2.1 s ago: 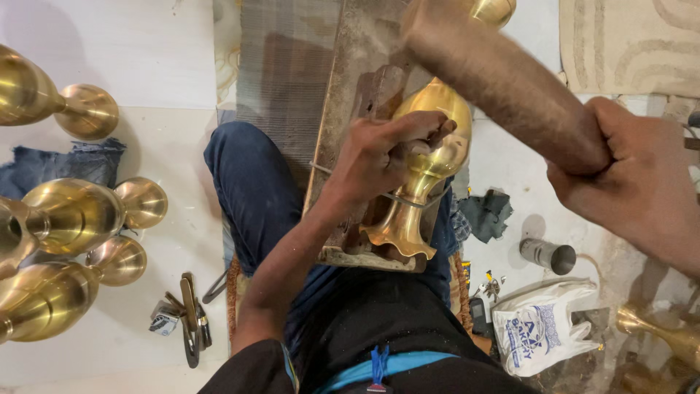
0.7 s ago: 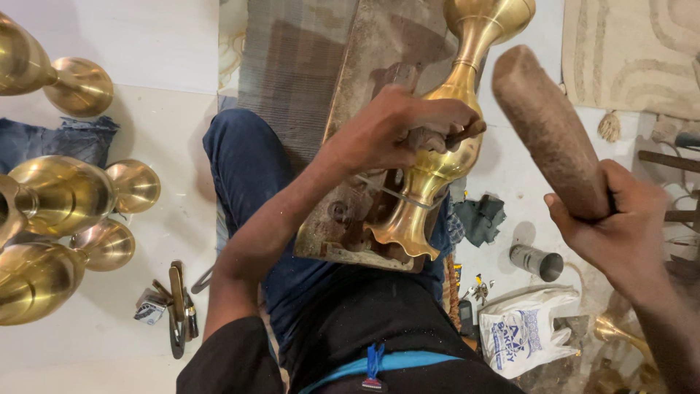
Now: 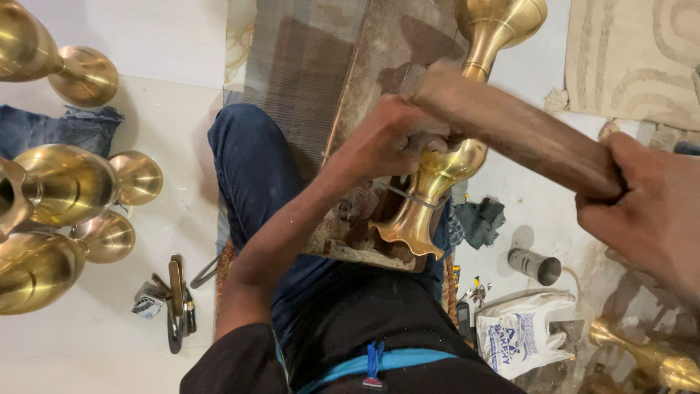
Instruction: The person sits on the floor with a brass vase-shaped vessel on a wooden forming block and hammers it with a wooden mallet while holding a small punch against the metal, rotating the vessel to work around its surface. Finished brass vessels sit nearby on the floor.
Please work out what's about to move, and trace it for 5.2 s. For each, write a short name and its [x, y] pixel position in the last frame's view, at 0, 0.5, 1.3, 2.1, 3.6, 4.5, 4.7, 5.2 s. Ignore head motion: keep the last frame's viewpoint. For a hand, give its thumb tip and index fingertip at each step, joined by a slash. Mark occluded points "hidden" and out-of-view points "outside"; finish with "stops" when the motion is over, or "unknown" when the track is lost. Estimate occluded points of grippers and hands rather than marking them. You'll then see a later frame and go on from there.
wooden mallet stick: [520, 134] [476, 72] [385, 228] [500, 204] [520, 215] [531, 206] [538, 189] [685, 169]
small metal punch: [446, 142] [436, 128] [364, 134] [446, 159] [552, 171] [538, 178] [537, 174] [544, 164]
left hand: [438, 139]/[461, 134] [415, 147]/[431, 108] [380, 153]/[364, 131] [461, 180]/[445, 149] [518, 165]/[571, 165] [511, 164]/[547, 164] [505, 174]/[550, 164] [505, 171]/[557, 155]
right hand: [582, 207]/[600, 188] [580, 149]/[590, 113] [457, 266]/[464, 239] [435, 249]/[445, 237] [495, 245]/[505, 244] [510, 240]/[519, 241] [526, 235]/[536, 236] [579, 204]/[586, 208]

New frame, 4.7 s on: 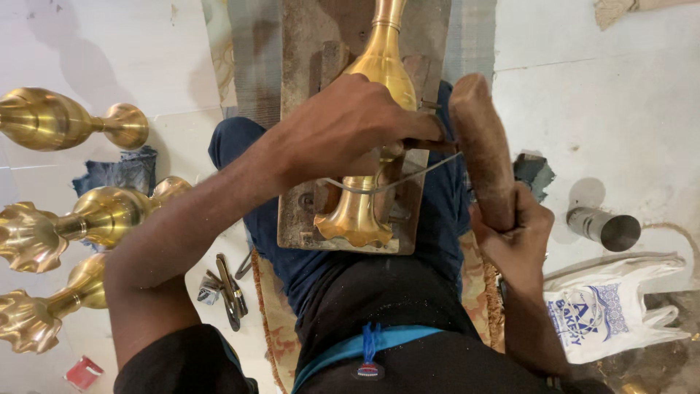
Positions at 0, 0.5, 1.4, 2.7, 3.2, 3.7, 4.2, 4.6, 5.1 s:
wooden mallet stick: [483, 153] [627, 99] [427, 143] [474, 151] [436, 98] [343, 118] [473, 90] [505, 160] [477, 168]
small metal punch: [429, 146] [405, 139] hidden [401, 139] [357, 128] [361, 136] [365, 143] [376, 136] [385, 151]
left hand: [395, 152]/[439, 131] [374, 154]/[405, 128] [364, 164]/[377, 144] [351, 136]/[417, 129] [341, 148]/[352, 113] [328, 150]/[331, 128] [341, 148]/[358, 123] [349, 144]/[379, 121] [353, 140]/[381, 137]
right hand: [475, 210]/[486, 210] [495, 171]/[506, 174] [502, 184]/[514, 160] [469, 197]/[489, 213] [496, 168]/[508, 137] [444, 161]/[452, 120] [477, 177]/[499, 155] [465, 204]/[481, 207] [464, 203]/[481, 205]

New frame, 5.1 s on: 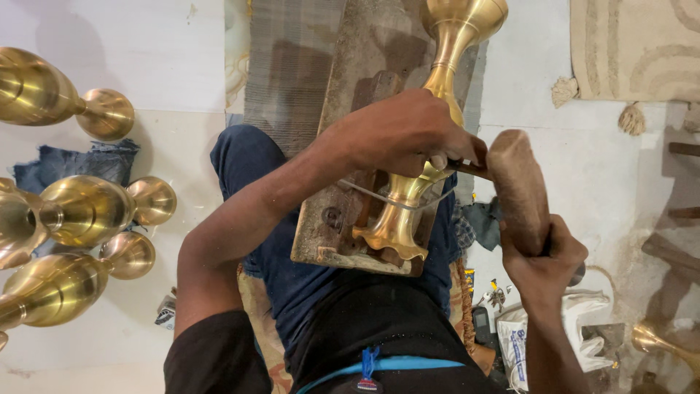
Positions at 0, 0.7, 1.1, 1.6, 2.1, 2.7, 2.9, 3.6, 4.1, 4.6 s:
wooden mallet stick: [520, 195] [502, 145] [470, 127] [435, 119] [491, 164] [572, 172] [579, 139] [439, 105] [440, 124] [576, 150]
small metal punch: [467, 169] [446, 150] hidden hidden hidden [445, 160] [444, 152] [392, 140] hidden hidden
left hand: [432, 156]/[468, 155] [411, 162]/[464, 136] [411, 161]/[432, 130] [397, 153]/[404, 132] [403, 153]/[429, 140] [427, 166]/[456, 152] [401, 156]/[449, 135] [385, 139]/[393, 130] [394, 141]/[400, 135] [401, 154]/[434, 136]
right hand: [505, 225]/[521, 227] [534, 203]/[548, 189] [545, 184]/[558, 158] [535, 176]/[542, 149] [524, 213]/[542, 200] [519, 207]/[541, 204] [524, 200]/[541, 195] [539, 157]/[544, 132] [533, 178]/[540, 151] [536, 213]/[553, 200]

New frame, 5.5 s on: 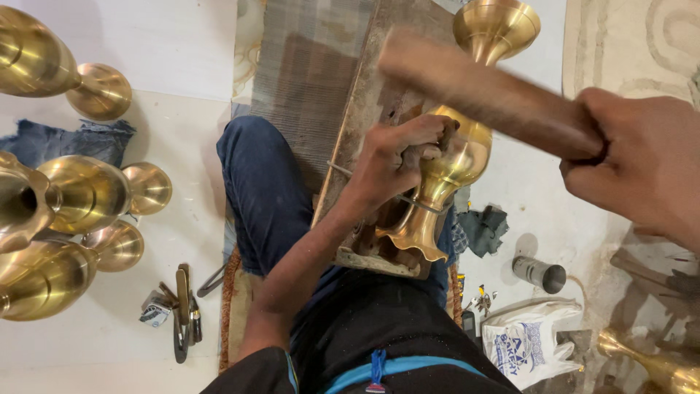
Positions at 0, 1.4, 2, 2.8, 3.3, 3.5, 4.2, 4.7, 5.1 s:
wooden mallet stick: [492, 96] [425, 246] [502, 211] [538, 211] [546, 223] [519, 217] [577, 203] [546, 174] [562, 146]
small metal punch: [447, 131] [407, 179] [507, 152] [534, 163] [549, 169] [539, 178] [534, 179] [525, 167] [511, 163]
left hand: [430, 157]/[446, 126] [425, 189]/[409, 169] [504, 174]/[507, 137] [506, 186]/[540, 170] [520, 167]/[572, 161] [505, 170]/[555, 169] [503, 188]/[549, 174] [493, 171]/[553, 152] [475, 180]/[519, 149]
right hand: [576, 173]/[590, 151] [455, 276]/[466, 259] [460, 262]/[462, 253] [563, 253]/[575, 249] [496, 255]/[506, 255] [490, 256]/[499, 253] [524, 236]/[536, 238] [568, 223]/[578, 217] [592, 217]/[611, 193]

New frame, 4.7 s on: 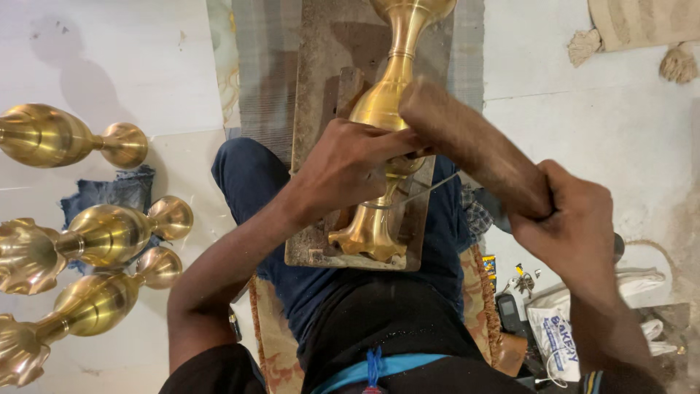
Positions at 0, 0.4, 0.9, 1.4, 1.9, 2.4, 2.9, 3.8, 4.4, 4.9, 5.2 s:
wooden mallet stick: [477, 148] [461, 120] [455, 129] [475, 167] [535, 182] [496, 143] [438, 105] [439, 155] [512, 146] [463, 155] [526, 85]
small metal punch: [418, 152] [404, 150] [403, 156] [414, 146] [428, 160] [413, 153] [387, 145] [398, 151] [406, 155] [390, 153] [383, 152]
left hand: [394, 161]/[436, 132] [378, 174]/[399, 136] [370, 175]/[395, 148] [397, 162]/[425, 138] [388, 163]/[436, 145] [377, 163]/[415, 140] [375, 168]/[383, 129] [358, 184]/[372, 157] [368, 162]/[408, 148] [358, 158]/[402, 140] [354, 171]/[385, 140]
right hand: [511, 200]/[522, 191] [511, 195]/[526, 164] [501, 197]/[514, 168] [470, 220]/[479, 204] [478, 228]/[487, 222] [485, 198]/[498, 188] [501, 181]/[515, 157] [482, 190]/[489, 163] [473, 215]/[486, 201] [478, 208]/[492, 195] [470, 187]/[487, 170]

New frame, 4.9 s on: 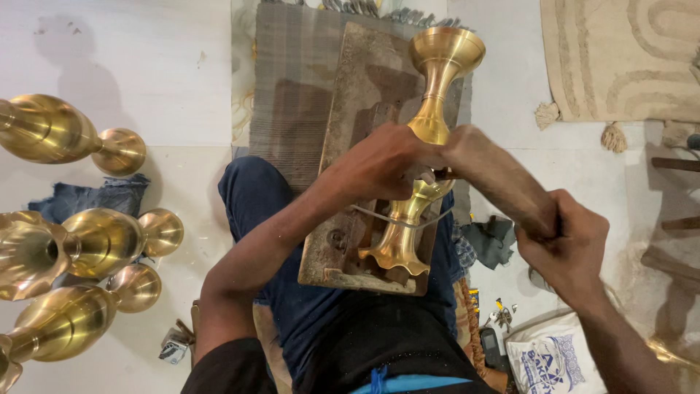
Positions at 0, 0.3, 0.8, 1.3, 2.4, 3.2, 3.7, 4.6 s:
wooden mallet stick: [503, 181] [575, 126] [442, 146] [436, 133] [484, 169] [423, 117] [405, 143] [381, 295]
small metal punch: [443, 174] [445, 170] [411, 168] [404, 162] [428, 173] [399, 154] [382, 171] [359, 192]
left hand: [409, 177]/[458, 163] [412, 186]/[453, 160] [394, 174]/[411, 144] [396, 172]/[403, 156] [406, 181]/[437, 163] [384, 169]/[395, 141] [378, 168]/[380, 153] [373, 202]/[359, 183]
right hand: [516, 226]/[528, 215] [522, 203]/[537, 191] [523, 188]/[533, 167] [520, 193]/[527, 168] [524, 209]/[539, 197] [519, 175]/[521, 151] [519, 168]/[518, 143] [430, 317]/[434, 277]

